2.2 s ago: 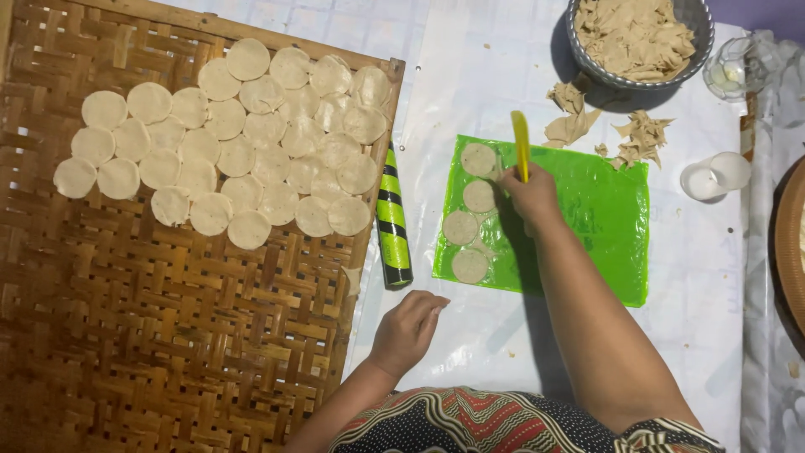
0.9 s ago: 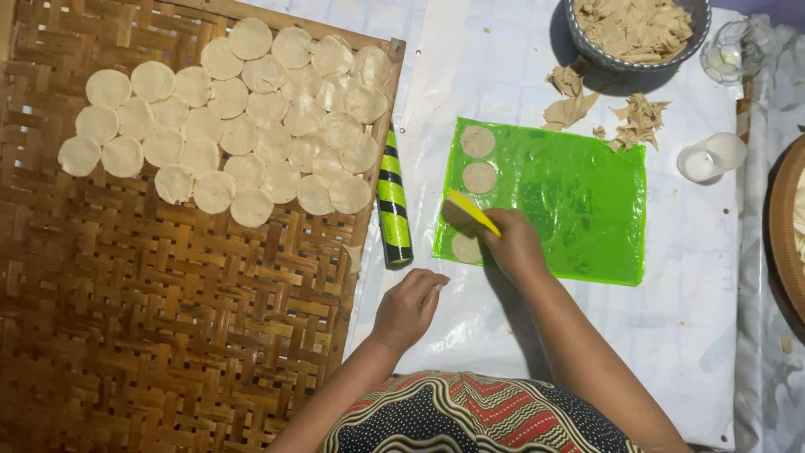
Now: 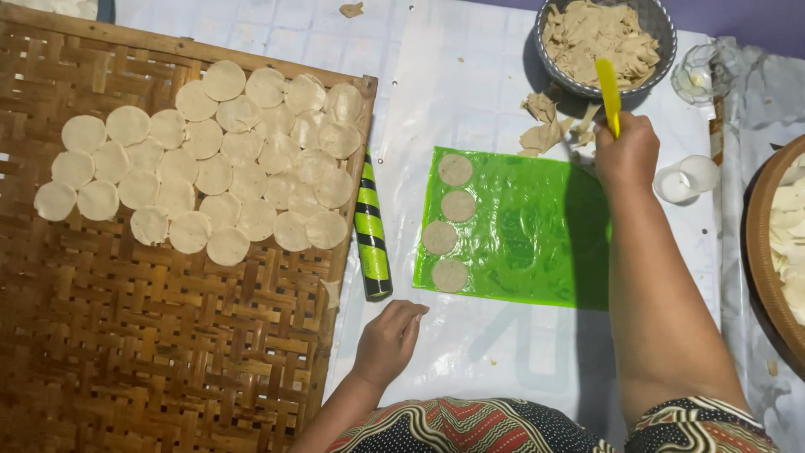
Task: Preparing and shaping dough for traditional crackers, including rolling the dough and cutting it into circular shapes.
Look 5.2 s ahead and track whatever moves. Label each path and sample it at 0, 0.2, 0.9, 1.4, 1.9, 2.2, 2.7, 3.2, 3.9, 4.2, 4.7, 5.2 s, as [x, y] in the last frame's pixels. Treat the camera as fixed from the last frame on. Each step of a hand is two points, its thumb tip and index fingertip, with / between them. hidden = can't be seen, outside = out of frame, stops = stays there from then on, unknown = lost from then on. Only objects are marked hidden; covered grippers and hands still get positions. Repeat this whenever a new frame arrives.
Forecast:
yellow plastic spatula: [611, 103] [555, 145] [501, 197] [487, 198] [451, 256] [472, 259] [514, 275] [513, 261] [518, 247] [514, 228] [485, 239] [491, 258]
round dough disc: [455, 169] [455, 169] [455, 169] [444, 168] [382, 228] [190, 151] [183, 115] [183, 101] [172, 99] stops
round dough disc: [458, 205] [458, 205] [458, 205] [458, 205] [458, 205] [458, 205] [458, 205] [458, 205] [458, 205] [467, 200] [411, 213] [172, 54]
left hand: [415, 320]/[424, 310] [415, 322]/[425, 311] [415, 320]/[425, 310] [384, 248]/[414, 247] [371, 223]/[373, 214] [172, 150]/[174, 141] [170, 99]/[176, 98] [160, 91]/[168, 75] [143, 81]/[127, 69] [263, 105]/[256, 77] [409, 204]/[413, 204] [173, 65]/[174, 58]
right hand: [602, 130]/[605, 126] [551, 158]/[563, 137] [495, 198]/[496, 192] [482, 209]/[469, 183] [453, 274]/[432, 249] [475, 277]/[457, 253] [525, 292]/[510, 271] [523, 284]/[513, 254] [520, 257]/[508, 237] [512, 244]/[501, 218] [494, 261]/[466, 228] [498, 279]/[481, 253]

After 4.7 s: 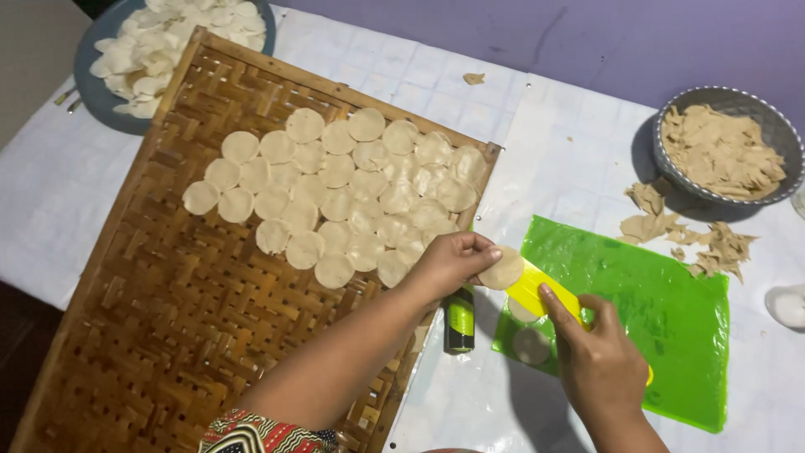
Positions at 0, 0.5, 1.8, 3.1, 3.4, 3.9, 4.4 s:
yellow plastic spatula: [562, 306] [558, 325] [576, 339] [553, 350] [559, 347] [563, 356] [610, 358]
round dough disc: [501, 267] [319, 90] [326, 109] stops
round dough disc: [522, 308] [522, 308] [522, 308] [384, 234] [270, 122] [293, 91] [297, 84]
left hand: [495, 257]/[497, 257] [317, 99]/[319, 93] [424, 229]/[424, 199] [381, 236]/[371, 225] [269, 129]/[268, 126] [276, 81]/[282, 80] [294, 97]/[281, 74]
right hand: [567, 330]/[545, 292] [562, 348]/[547, 317] [578, 345]/[560, 329] [558, 375]/[545, 345] [568, 374]/[554, 345] [567, 377]/[559, 356] [608, 383]/[602, 352]

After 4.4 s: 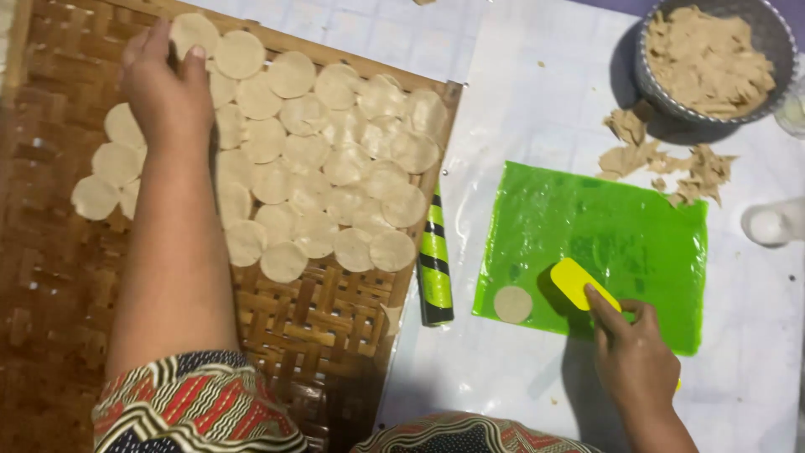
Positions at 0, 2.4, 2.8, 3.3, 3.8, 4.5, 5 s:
yellow plastic spatula: [599, 299] [566, 307] [569, 326] [715, 285] [693, 177] [748, 241] [688, 273]
round dough disc: [194, 35] [199, 67] stops
round dough disc: [512, 303] [96, 148] [94, 171] stops
clump of dough scraps: [664, 161] [664, 161] [664, 161] [664, 161] [675, 156] [732, 209] [719, 252]
left hand: [194, 56]/[167, 25] [59, 147]/[60, 139] [44, 155]/[16, 136] [387, 261]/[374, 219] [657, 178]/[632, 143] [716, 242]/[723, 201] [721, 269]/[677, 234]
right hand: [598, 324]/[591, 294] [573, 319]/[566, 307] [582, 353]/[573, 326] [717, 289]/[717, 281] [698, 177]/[692, 173] [761, 261]/[743, 253] [713, 313]/[678, 268]

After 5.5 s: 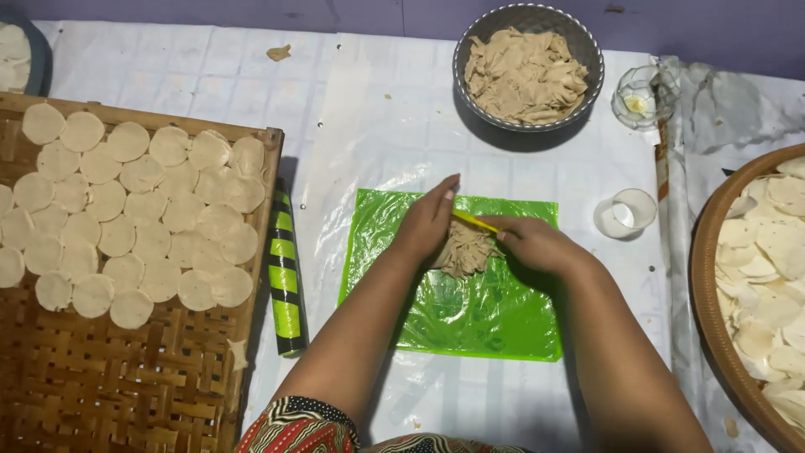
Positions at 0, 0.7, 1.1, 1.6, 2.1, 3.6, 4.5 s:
yellow plastic spatula: [484, 225] [592, 314] [596, 326] [607, 351] [603, 356] stops
green and black striped rolling pin: [284, 274] [284, 274] [293, 261] [313, 290] [447, 264] [440, 269] [439, 250]
clump of dough scraps: [464, 247] [485, 236] [452, 248] stops
left hand: [450, 197]/[458, 179] [496, 249]/[485, 200] [317, 350]/[302, 295] [323, 382]/[287, 351] [405, 304]/[416, 266] [401, 256]/[394, 232] [399, 185]/[375, 159]
right hand: [501, 236]/[480, 221] [588, 345]/[588, 309] [592, 355]/[590, 322] [604, 386]/[616, 350] [489, 256]/[501, 249] [468, 257]/[499, 231] [478, 184]/[500, 155]

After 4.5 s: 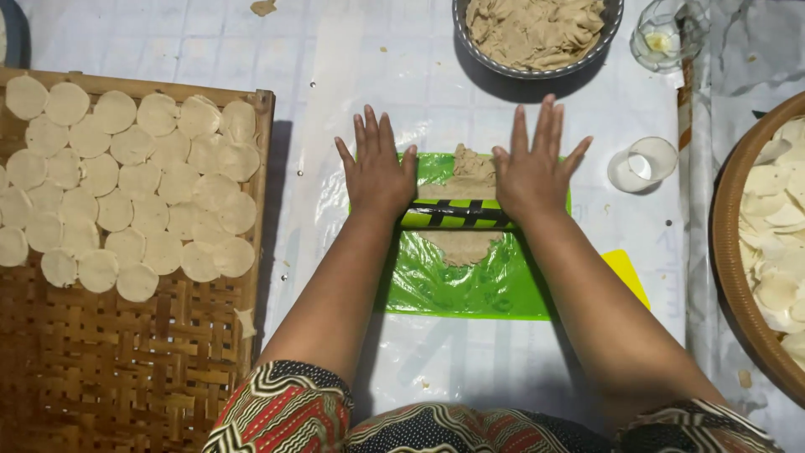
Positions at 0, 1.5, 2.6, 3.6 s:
green and black striped rolling pin: [455, 215] [434, 301] [445, 213] [456, 151]
left hand: [413, 147]/[384, 119] [378, 290]/[392, 268] [413, 179]/[403, 149] [404, 97]/[393, 77]
right hand: [500, 142]/[523, 109] [499, 319]/[488, 284] [483, 178]/[512, 148] [471, 190]/[498, 144]

